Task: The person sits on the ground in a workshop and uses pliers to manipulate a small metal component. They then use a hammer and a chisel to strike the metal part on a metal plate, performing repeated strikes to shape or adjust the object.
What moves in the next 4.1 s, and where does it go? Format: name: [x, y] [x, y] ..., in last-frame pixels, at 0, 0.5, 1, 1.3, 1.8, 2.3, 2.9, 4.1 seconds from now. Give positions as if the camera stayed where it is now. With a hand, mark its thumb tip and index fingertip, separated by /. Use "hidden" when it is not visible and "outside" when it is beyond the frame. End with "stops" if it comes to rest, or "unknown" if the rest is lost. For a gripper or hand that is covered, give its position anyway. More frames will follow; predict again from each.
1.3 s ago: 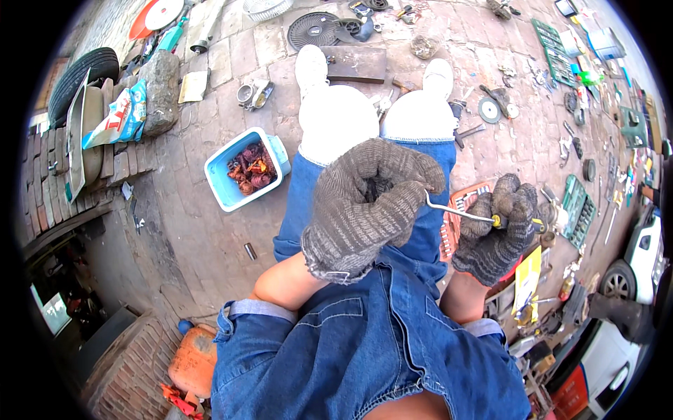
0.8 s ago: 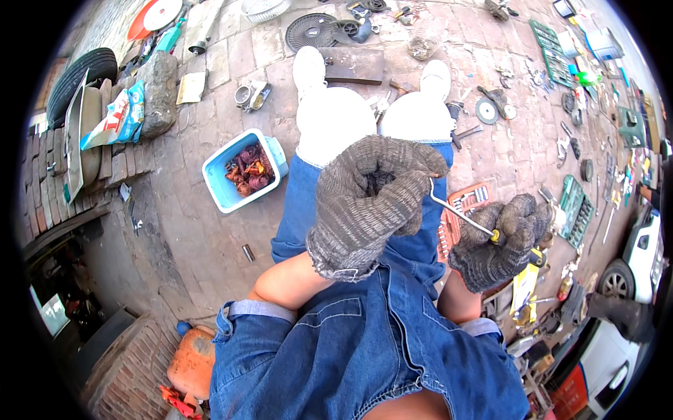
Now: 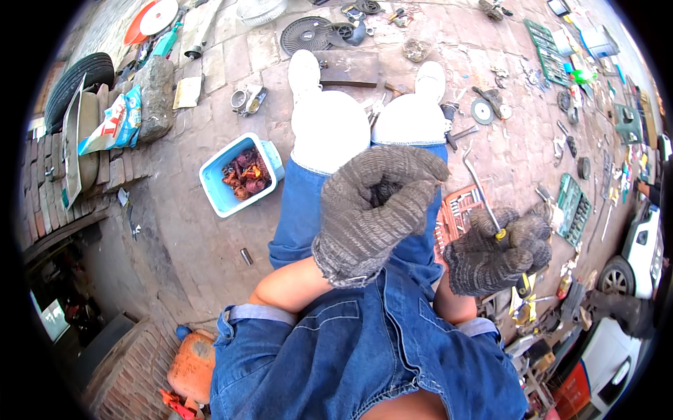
hooked pry tool with yellow and black handle: [500, 232] [482, 232] [483, 229] [490, 224] [480, 229] [485, 224] [521, 213] [511, 91]
small copper wire piece: [440, 183] [446, 198] [452, 200] [455, 201] [455, 173] [452, 196] hidden hidden
left hand: [430, 189]/[428, 174] [438, 207]/[435, 185] [440, 201]/[447, 187] [442, 204]/[450, 187] [441, 198]/[445, 179] [440, 198]/[445, 181] [404, 163]/[410, 151] [350, 116]/[350, 115]
right hand: [522, 242]/[518, 221] [433, 211]/[454, 196] [432, 219]/[453, 196] [450, 211]/[462, 189] [445, 209]/[456, 189] [447, 205]/[462, 185] [498, 184]/[505, 173] [491, 83]/[488, 77]

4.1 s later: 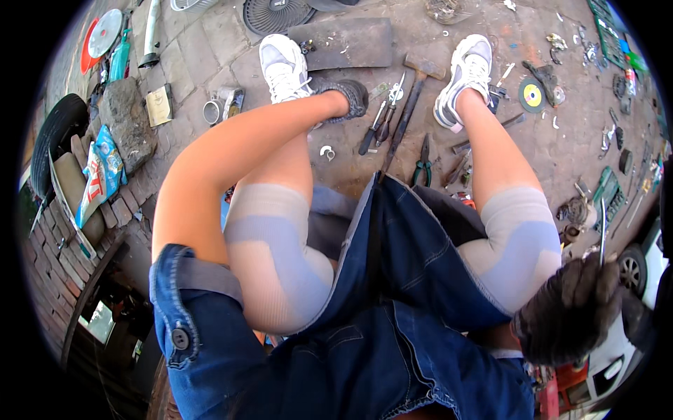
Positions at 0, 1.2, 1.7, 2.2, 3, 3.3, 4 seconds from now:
hooked pry tool with yellow and black handle: [603, 255] [626, 275] [568, 360] outside outside outside [312, 413]
small copper wire piece: hidden hidden hidden hidden [281, 412] [260, 394] [261, 394]
left hand: [365, 107]/[365, 102] [398, 105]/[390, 95] [392, 114]/[372, 77] outside [282, 408]/[272, 404] [261, 395]/[253, 386] [264, 390]/[250, 390]
right hand: [586, 211]/[587, 186] [507, 92]/[503, 80] [573, 320]/[598, 292] outside outside outside outside

